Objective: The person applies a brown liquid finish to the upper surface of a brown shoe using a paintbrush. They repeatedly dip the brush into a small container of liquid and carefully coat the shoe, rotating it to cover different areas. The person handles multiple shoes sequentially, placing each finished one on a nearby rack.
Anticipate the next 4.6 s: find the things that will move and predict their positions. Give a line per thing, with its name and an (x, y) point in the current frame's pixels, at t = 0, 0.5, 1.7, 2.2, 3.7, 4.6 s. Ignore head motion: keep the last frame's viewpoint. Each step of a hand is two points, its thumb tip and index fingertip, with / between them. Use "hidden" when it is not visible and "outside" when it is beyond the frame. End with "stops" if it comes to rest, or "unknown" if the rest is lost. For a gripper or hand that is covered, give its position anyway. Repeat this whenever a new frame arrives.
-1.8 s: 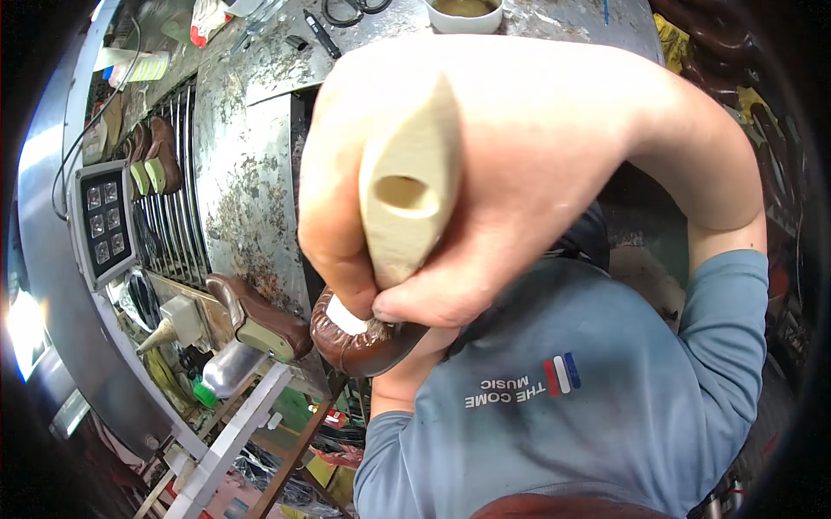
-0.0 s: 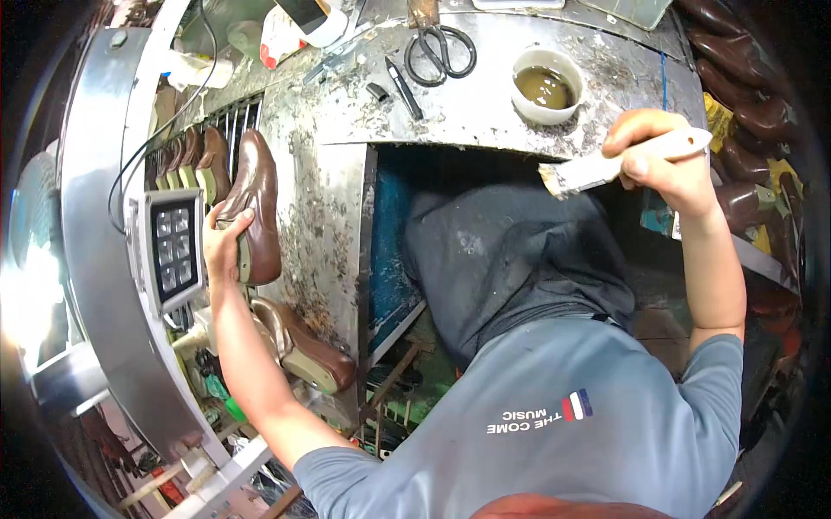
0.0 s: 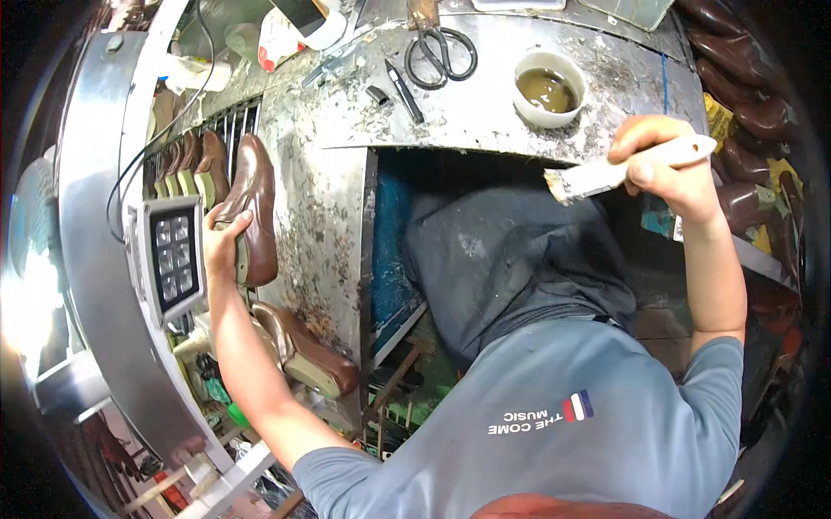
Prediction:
paintbrush with pale wooden handle: (626, 167) (625, 161) hidden (775, 233) (599, 89) (583, 302)
brown leather shoe on a last: (251, 210) (231, 171) (231, 189) stops
brown leather shoe on a last: hidden hidden hidden (688, 344) (453, 380) (462, 373)
left hand: (249, 213)/(227, 204) (224, 174)/(204, 176) (350, 265)/(322, 243) (551, 379)/(582, 225) (448, 326)/(397, 326) (435, 400)/(444, 403)

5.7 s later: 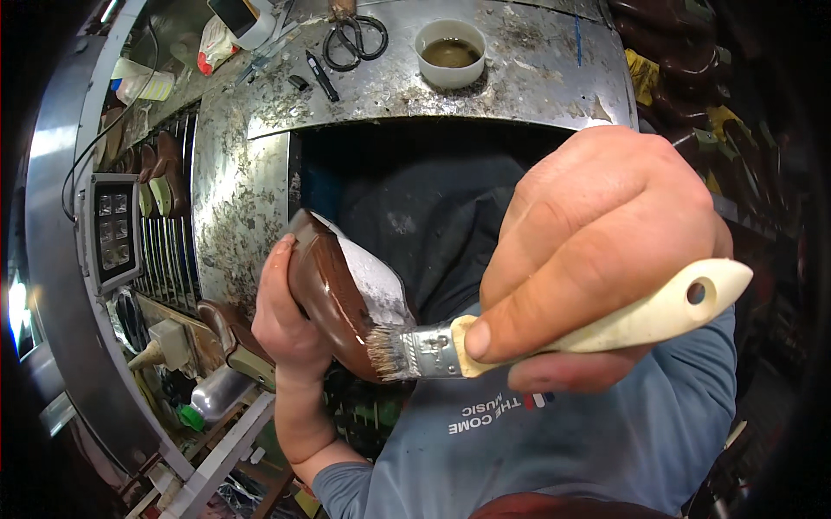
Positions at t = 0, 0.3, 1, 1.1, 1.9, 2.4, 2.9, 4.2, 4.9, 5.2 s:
paintbrush with pale wooden handle: (558, 331) (541, 328) (478, 244) (473, 243) (501, 236) (475, 36) (466, 39) (508, 304) (375, 260) (401, 218)
brown leather shoe on a last: (348, 296) (329, 303) (331, 313) (327, 318) (349, 304) (360, 303) (355, 302) (364, 305) (402, 328) (417, 300)
left hand: (328, 270)/(282, 242) (392, 300)/(346, 243) (392, 369)/(366, 269) (378, 364)/(364, 262) (298, 314)/(342, 264) (281, 311)/(325, 272) (281, 308)/(321, 262) (337, 274)/(395, 233) (425, 286)/(490, 273) (417, 271)/(497, 279)
right hand: (507, 378)/(484, 342) (472, 355)/(444, 327) (420, 269)/(395, 249) (422, 268)/(399, 250) (468, 271)/(451, 252) (462, 43)/(461, 32) (443, 56)/(433, 39) (433, 361)/(421, 341) (394, 298)/(386, 287) (413, 270)/(395, 266)

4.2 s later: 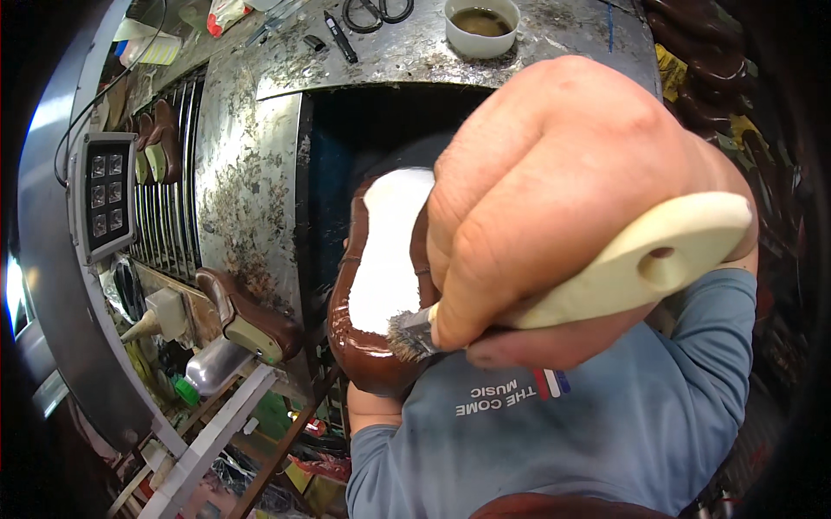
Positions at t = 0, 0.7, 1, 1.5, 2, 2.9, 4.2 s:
paintbrush with pale wooden handle: (571, 288) (399, 227) (433, 182) (503, 77) (559, 87) (540, 43) hidden
brown leather shoe on a last: (387, 279) (406, 316) (423, 292) (310, 229) (190, 179) (177, 152) (172, 141)
left hand: (346, 244)/(412, 202) (442, 261)/(511, 252) (435, 245)/(522, 259) (265, 254)/(289, 206) (181, 180)/(171, 176) (170, 159)/(147, 167) (529, 241)/(504, 178)
right hand: (478, 351)/(467, 327) (419, 272)/(409, 259) (444, 242)/(422, 236) (509, 89)/(478, 73) (573, 96)/(544, 79) (523, 55)/(510, 36) unknown

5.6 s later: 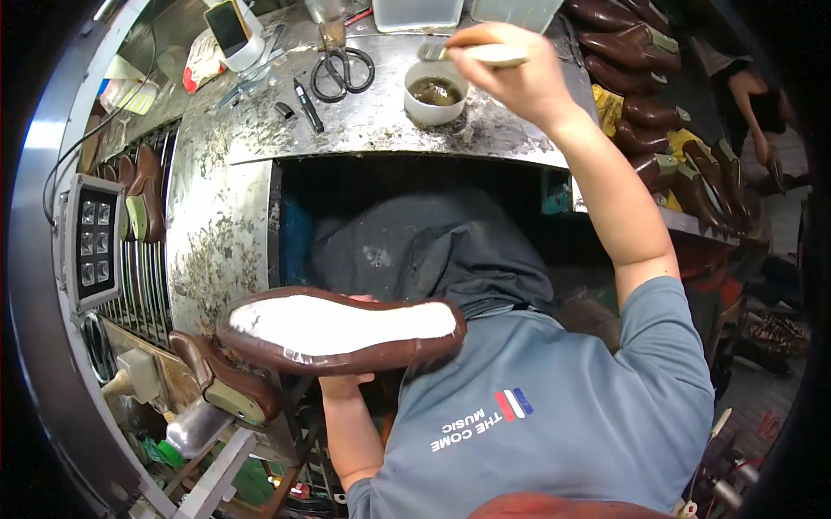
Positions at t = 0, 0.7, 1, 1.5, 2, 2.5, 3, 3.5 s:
paintbrush with pale wooden handle: (474, 54) (479, 160) (481, 219) (505, 258) (562, 319) (569, 329) (533, 275) (490, 271)
brown leather shoe on a last: (343, 332) (380, 351) (383, 344) (373, 338) (353, 330) (347, 330) (350, 316) (361, 326)
left hand: (370, 371)/(347, 296) (351, 348)/(341, 345) (352, 372)/(362, 362) (335, 349)/(341, 342) (318, 307)/(293, 282) (347, 316)/(310, 278) (422, 383)/(386, 306) (378, 385)/(361, 295)
right hand: (452, 58)/(452, 43) (467, 179)/(453, 152) (448, 250)/(437, 218) (475, 297)/(461, 278) (514, 358)/(505, 328) (516, 384)/(500, 345) (469, 315)/(448, 288) (443, 295)/(430, 280)

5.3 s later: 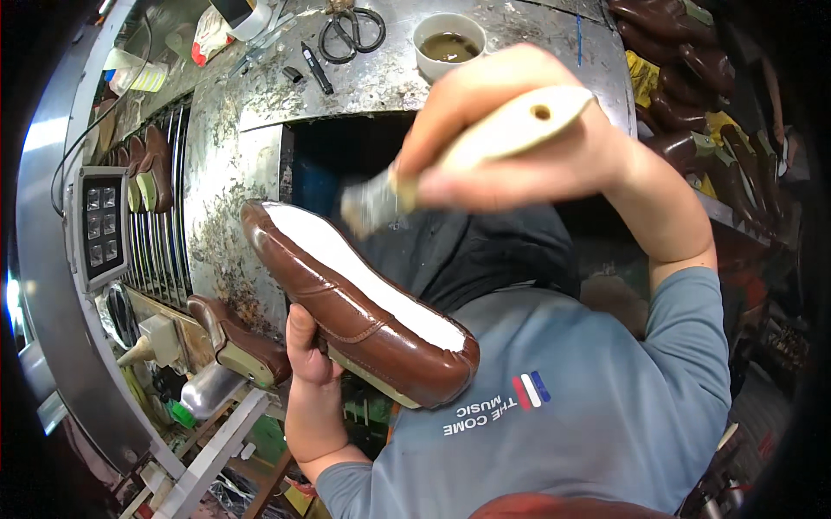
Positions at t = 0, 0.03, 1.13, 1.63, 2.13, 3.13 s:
paintbrush with pale wooden handle: (467, 156) (473, 179) (522, 313) (402, 265) (427, 213) (561, 62)
brown leather shoe on a last: (360, 309) (361, 309) (375, 306) (363, 355) (390, 313) (231, 220)
left hand: (277, 312)/(327, 268) (278, 312)/(328, 268) (333, 270)/(401, 244) (386, 259)/(459, 275) (400, 245)/(484, 273) (240, 216)/(218, 225)
right hand: (437, 172)/(428, 145) (432, 224)/(422, 197) (418, 387)/(411, 369) (393, 344)/(383, 328) (423, 258)/(413, 244) (583, 60)/(566, 52)

